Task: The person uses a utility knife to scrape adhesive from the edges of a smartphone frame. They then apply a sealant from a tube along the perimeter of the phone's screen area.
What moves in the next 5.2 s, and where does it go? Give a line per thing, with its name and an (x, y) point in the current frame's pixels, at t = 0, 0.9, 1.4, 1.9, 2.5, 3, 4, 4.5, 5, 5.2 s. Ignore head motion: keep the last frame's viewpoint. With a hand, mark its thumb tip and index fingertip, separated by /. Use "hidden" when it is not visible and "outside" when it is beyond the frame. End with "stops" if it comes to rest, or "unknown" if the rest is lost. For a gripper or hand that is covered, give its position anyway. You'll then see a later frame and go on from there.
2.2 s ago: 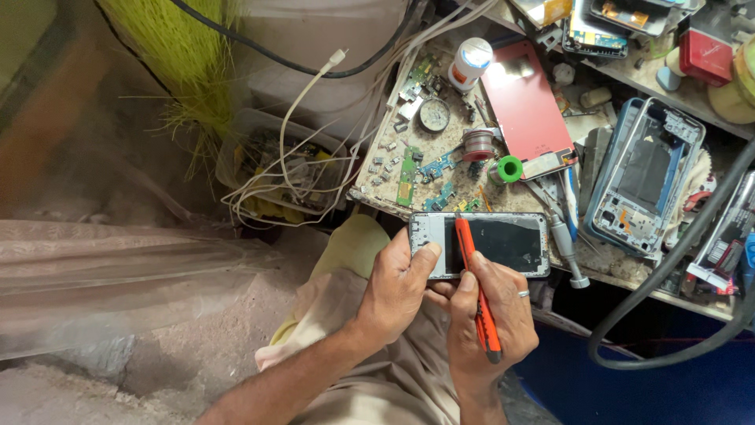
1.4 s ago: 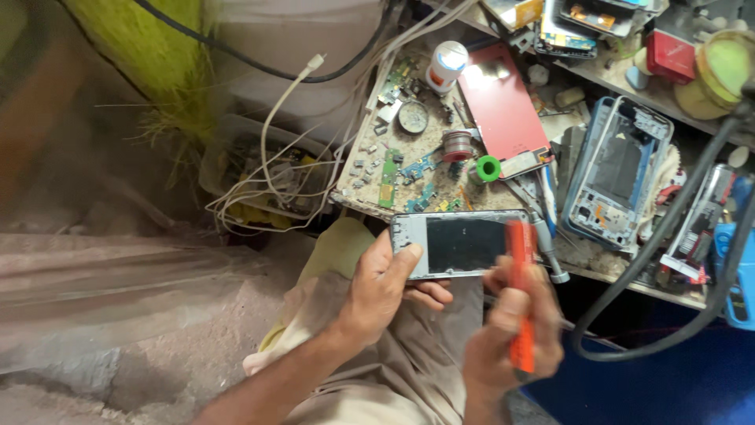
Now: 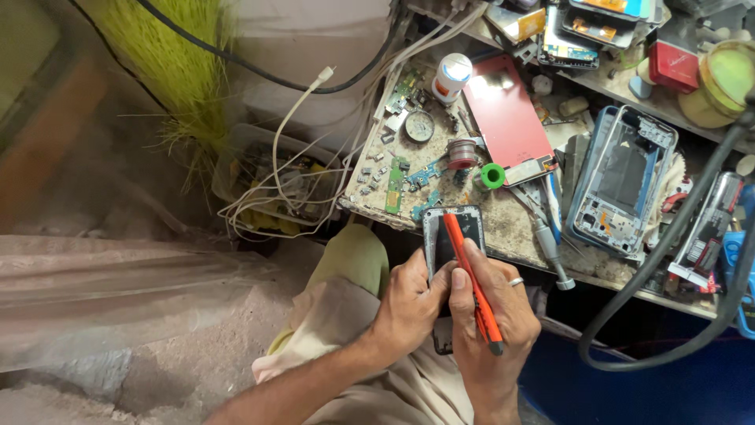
orange utility knife: (473, 282) (460, 279) (469, 279) (468, 280) (496, 278) (497, 277) (506, 281) (500, 278) (491, 279) (497, 277)
right hand: (462, 270)/(473, 243) (444, 271)/(457, 240) (458, 270)/(471, 243) (454, 268)/(468, 242) (485, 269)/(496, 243) (488, 266)/(498, 242) (499, 268)/(507, 244) (489, 266)/(498, 241) stops

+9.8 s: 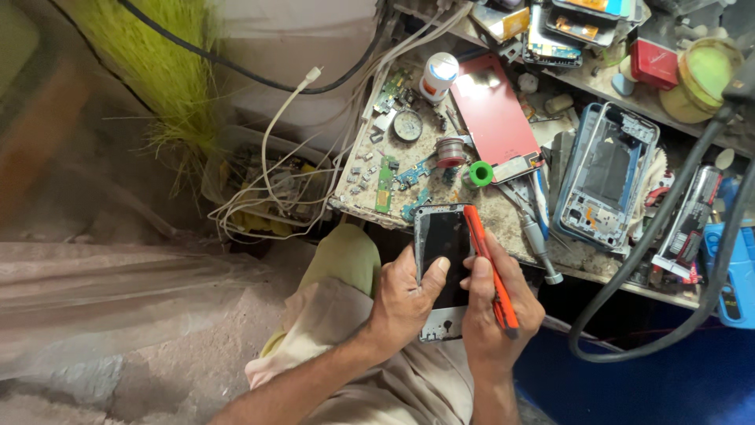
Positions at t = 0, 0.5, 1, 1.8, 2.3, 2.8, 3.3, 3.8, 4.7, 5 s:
silver smartphone frame with black panel: (446, 273) (439, 310) (425, 369) (459, 371) (454, 369) (444, 315) (459, 260) (459, 263) (462, 261) (464, 257)
orange utility knife: (491, 270) (503, 308) (476, 340) (510, 336) (508, 332) (558, 319) (484, 299) (454, 295) (492, 299) (523, 332)
left hand: (444, 261)/(441, 252) (435, 300)/(443, 277) (413, 306)/(412, 283) (438, 283)/(428, 275) (380, 284)/(393, 262) (404, 277)/(414, 267) (414, 245)/(415, 234) (414, 244)/(413, 233) (414, 246)/(414, 234) (421, 264)/(406, 237)
right hand: (481, 262)/(489, 235) (467, 294)/(484, 266) (442, 340)/(445, 312) (471, 338)/(472, 309) (468, 328)/(462, 305) (611, 343)/(568, 293) (481, 296)/(485, 273) (448, 293)/(455, 267) (491, 302)/(499, 271) (509, 304)/(526, 296)

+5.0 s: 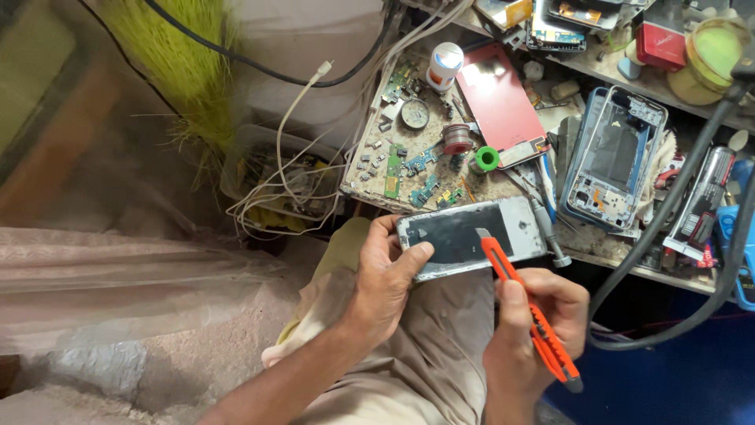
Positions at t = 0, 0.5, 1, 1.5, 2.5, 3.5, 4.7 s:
orange utility knife: (530, 312) (458, 289) (452, 285) stops
left hand: (427, 246)/(412, 221) (411, 233)/(420, 215) stops
right hand: (515, 284)/(533, 276) (440, 263)/(445, 235) (433, 261)/(434, 234) stops

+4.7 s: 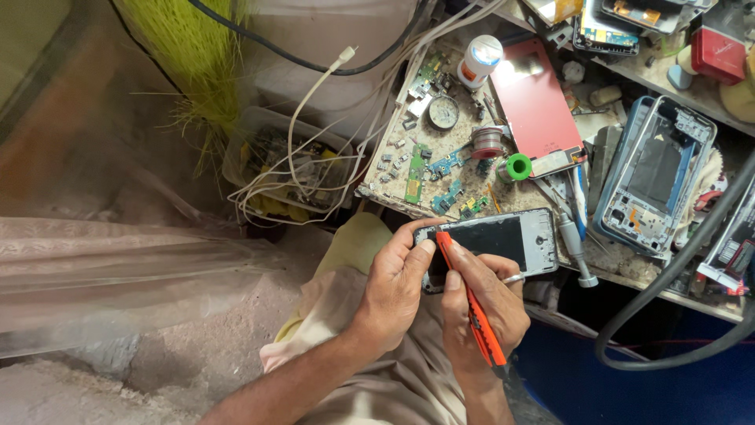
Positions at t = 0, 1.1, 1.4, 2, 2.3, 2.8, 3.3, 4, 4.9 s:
orange utility knife: (472, 302) (467, 302) (470, 302) (469, 300) (473, 301) (470, 299) (509, 297) (517, 304) (486, 307)
right hand: (454, 275)/(458, 246) (453, 272)/(456, 246) (454, 274)/(459, 247) (454, 272)/(458, 245) (456, 272)/(461, 244) (453, 270)/(460, 243) (490, 290)/(501, 244) (507, 293)/(517, 273) (474, 291)/(478, 269)

